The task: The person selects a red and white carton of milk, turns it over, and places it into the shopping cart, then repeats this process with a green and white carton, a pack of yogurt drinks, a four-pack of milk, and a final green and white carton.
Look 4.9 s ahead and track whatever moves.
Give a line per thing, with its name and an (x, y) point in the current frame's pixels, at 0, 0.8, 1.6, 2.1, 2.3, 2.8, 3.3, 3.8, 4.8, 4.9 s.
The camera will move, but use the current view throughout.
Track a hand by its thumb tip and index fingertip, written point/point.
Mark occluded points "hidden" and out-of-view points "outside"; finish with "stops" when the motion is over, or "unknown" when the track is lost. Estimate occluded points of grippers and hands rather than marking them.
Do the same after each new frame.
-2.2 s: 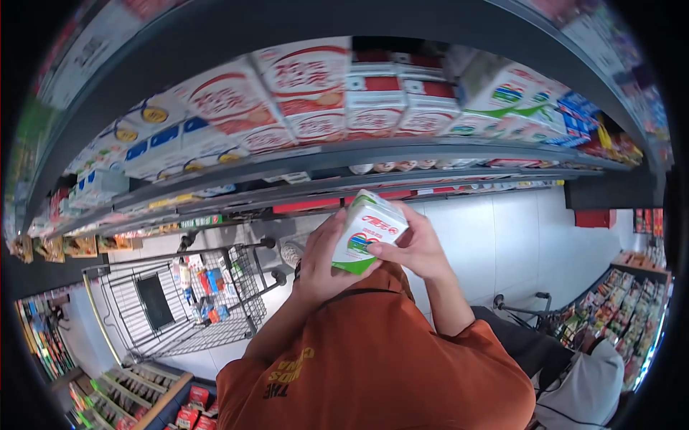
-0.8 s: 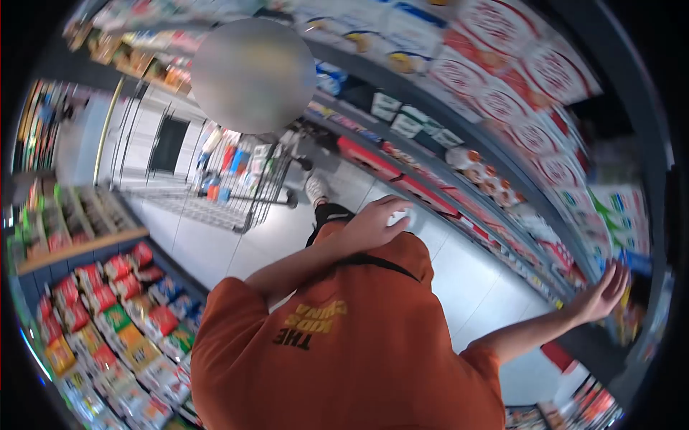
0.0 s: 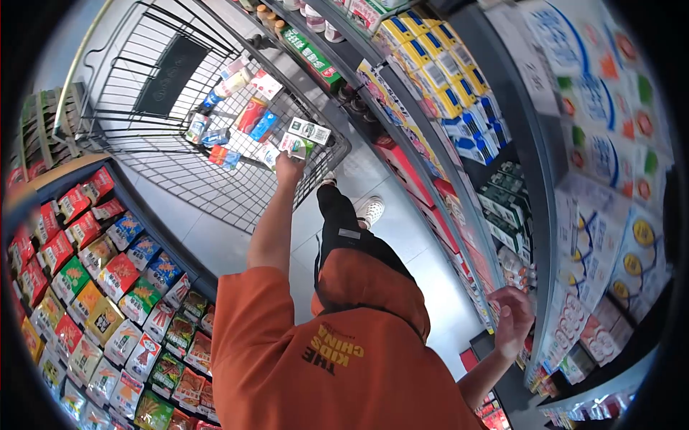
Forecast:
white and green milk carton with rainbow heart: (296, 147) (306, 146) (507, 355) (516, 365) (525, 376) (560, 379) (563, 375) (562, 383) stops
left hand: (303, 162)/(289, 152) (313, 150)/(296, 138) (506, 350)/(521, 317) (495, 367)/(520, 344) (498, 374)/(520, 358) (480, 351)/(490, 339) (475, 344)/(481, 330) (472, 339)/(478, 324) (456, 316)/(462, 298) (453, 312)/(460, 293)
right hand: (506, 309)/(505, 288) (465, 266)/(462, 248) (500, 350)/(508, 330) (511, 371)/(526, 353) (517, 379)/(532, 367) (558, 383)/(564, 380) (561, 380)/(567, 376) (552, 402)/(556, 399) (588, 354)/(600, 348) (592, 355)/(601, 346)

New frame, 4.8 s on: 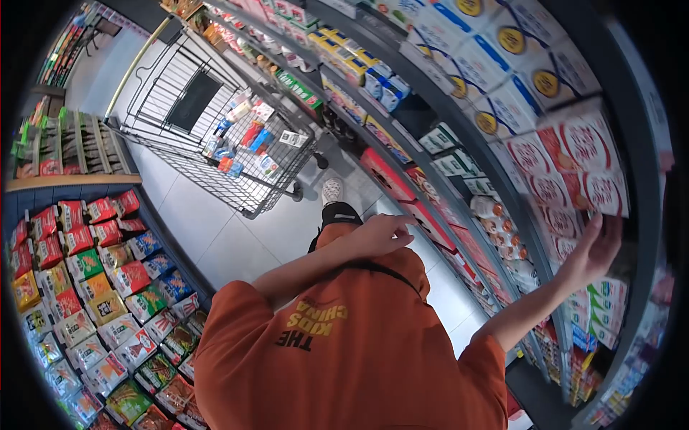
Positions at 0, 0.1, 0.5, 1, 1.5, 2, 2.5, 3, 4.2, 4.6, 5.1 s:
red and white milk carton: (601, 193) (599, 192) (599, 189) (582, 258) (403, 142) (342, 113) (289, 125) (260, 186) (263, 179) stops
red and white milk carton: (579, 145) (579, 145) (579, 145) (579, 145) (579, 145) (579, 145) (579, 145) (579, 145) (583, 142) (548, 166) (342, 112)
left hand: (409, 240)/(415, 223) (401, 230)/(407, 214) (366, 175)/(373, 160) (353, 165)/(361, 152) (382, 180)/(387, 109) (328, 143)/(329, 91) (294, 135)/(283, 126) (268, 185)/(259, 192) (337, 107)/(338, 89) (358, 135)/(360, 96) (306, 108)/(327, 86)
right hand: (599, 216)/(616, 212) (603, 212)/(616, 208) (605, 185)/(612, 187) (588, 274)/(593, 265) (427, 144)/(432, 140) (363, 110)/(377, 90) (323, 123)/(334, 107) (356, 152)/(361, 144) (585, 145)/(612, 166) (549, 169)/(587, 161) (368, 92)/(373, 83)

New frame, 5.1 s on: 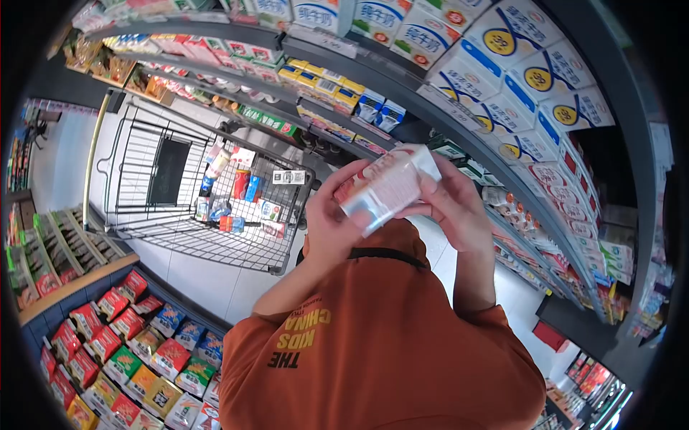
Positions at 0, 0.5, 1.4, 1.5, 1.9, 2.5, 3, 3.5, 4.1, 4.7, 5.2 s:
red and white milk carton: (388, 189) (354, 181) (271, 229) (271, 228) hidden hidden hidden hidden hidden hidden (269, 241)
slim dark green and white carton: hidden hidden hidden hidden hidden hidden hidden hidden (478, 173) (430, 198) (402, 212)
left hand: (372, 215)/(360, 161) (355, 218)/(323, 165) (285, 229)/(274, 226) (282, 227)/(274, 226) (290, 180)/(279, 174) (312, 187)/(298, 176) (308, 186)/(295, 176) (311, 202)/(302, 192) (311, 200)/(303, 190) (384, 224)/(390, 185) (345, 193)/(384, 217)
right hand: (427, 178)/(412, 149) (352, 176)/(355, 134) (376, 210)/(378, 194) (376, 209)/(380, 193) (396, 199)/(401, 181) (396, 189)/(400, 170) (420, 168)/(423, 149) (402, 190)/(408, 175) (465, 163)/(484, 158) (446, 192)/(438, 175) (421, 169)/(402, 174)

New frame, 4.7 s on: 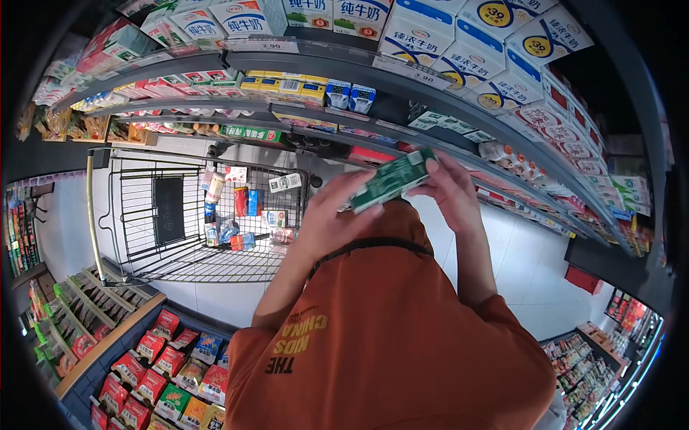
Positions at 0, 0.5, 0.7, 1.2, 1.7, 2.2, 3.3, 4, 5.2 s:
slim dark green and white carton: (392, 180) (371, 188) (356, 195) (275, 210) (276, 205) stops
slim dark green and white carton: hidden hidden hidden hidden hidden hidden (428, 156) (388, 184) (273, 197)
left hand: (375, 211)/(369, 170) (326, 190)/(373, 203) (327, 202)/(352, 199) (284, 212)/(286, 221) (286, 197)/(286, 211) (286, 203)/(283, 201) (314, 188)/(306, 175) (353, 191)/(390, 196) (282, 207)/(279, 211)
right hand: (432, 162)/(420, 145) (392, 146)/(377, 155) (368, 157)/(356, 156) (353, 185)/(347, 175) (386, 187)/(382, 180) (410, 185)/(409, 175) (454, 148)/(446, 147) (420, 144)/(400, 155) (384, 173)/(369, 168)

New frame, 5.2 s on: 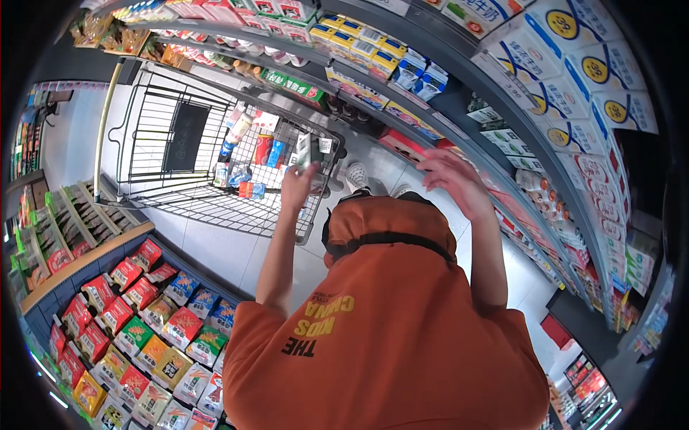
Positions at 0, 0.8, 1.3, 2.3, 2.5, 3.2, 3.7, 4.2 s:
slim dark green and white carton: (305, 153) (296, 178) stops
yellow cartoon pony milk four-pack: (364, 56) (364, 56) (364, 56) (364, 56) (364, 56) (360, 45) (345, 41) (326, 158)
wire shopping cart: (221, 154) (221, 154) (221, 154) (213, 154) (214, 154) (207, 156) stops
left hand: (314, 165)/(307, 169) (324, 156)/(317, 160) (302, 149)/(295, 145) (331, 185)/(314, 172) (328, 200)/(325, 172) (318, 191)/(307, 182) (273, 199)/(267, 190) (290, 177)/(301, 171)
right hand: (442, 164)/(427, 154) (461, 175)/(450, 170) (430, 150)/(427, 143) (436, 105)/(450, 77) (436, 112)/(450, 86) (364, 55)/(365, 42) (349, 56)/(353, 38) (346, 140)/(343, 143)

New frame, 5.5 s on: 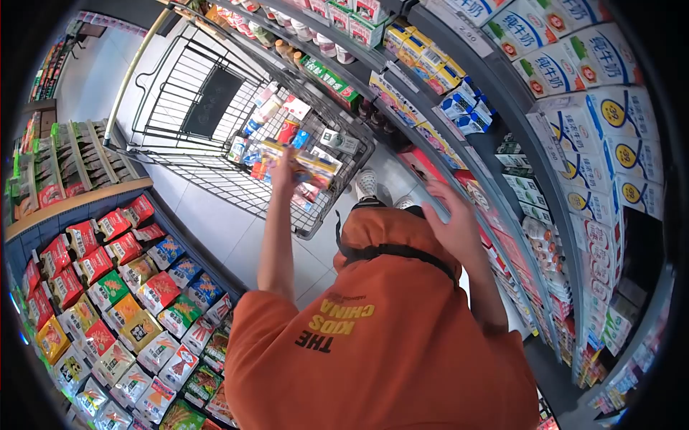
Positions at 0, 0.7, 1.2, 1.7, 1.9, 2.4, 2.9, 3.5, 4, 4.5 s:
yellow cartoon pony milk four-pack: (300, 164) (284, 151) (274, 167) stops
wire shopping cart: (239, 129) (239, 129) (239, 129) (239, 124) (241, 123) (251, 124) (260, 135) (279, 152) (297, 174) (295, 185)
left hand: (292, 148)/(296, 151) (262, 156)/(280, 151) (303, 167)/(295, 167) (357, 177)/(346, 162) (341, 193)/(351, 168) (347, 189)/(352, 169) (368, 183)/(354, 162) (372, 190)/(353, 162) (378, 216)/(367, 189) (381, 220)/(369, 192)
right hand: (428, 206)/(434, 184) (455, 219)/(460, 208) (444, 219)/(450, 207) (446, 214)/(451, 203) (450, 212)/(456, 201) (451, 214)/(455, 204) (468, 231)/(473, 222) (513, 272)/(519, 263) (543, 249)/(552, 244) (544, 255)/(550, 247)

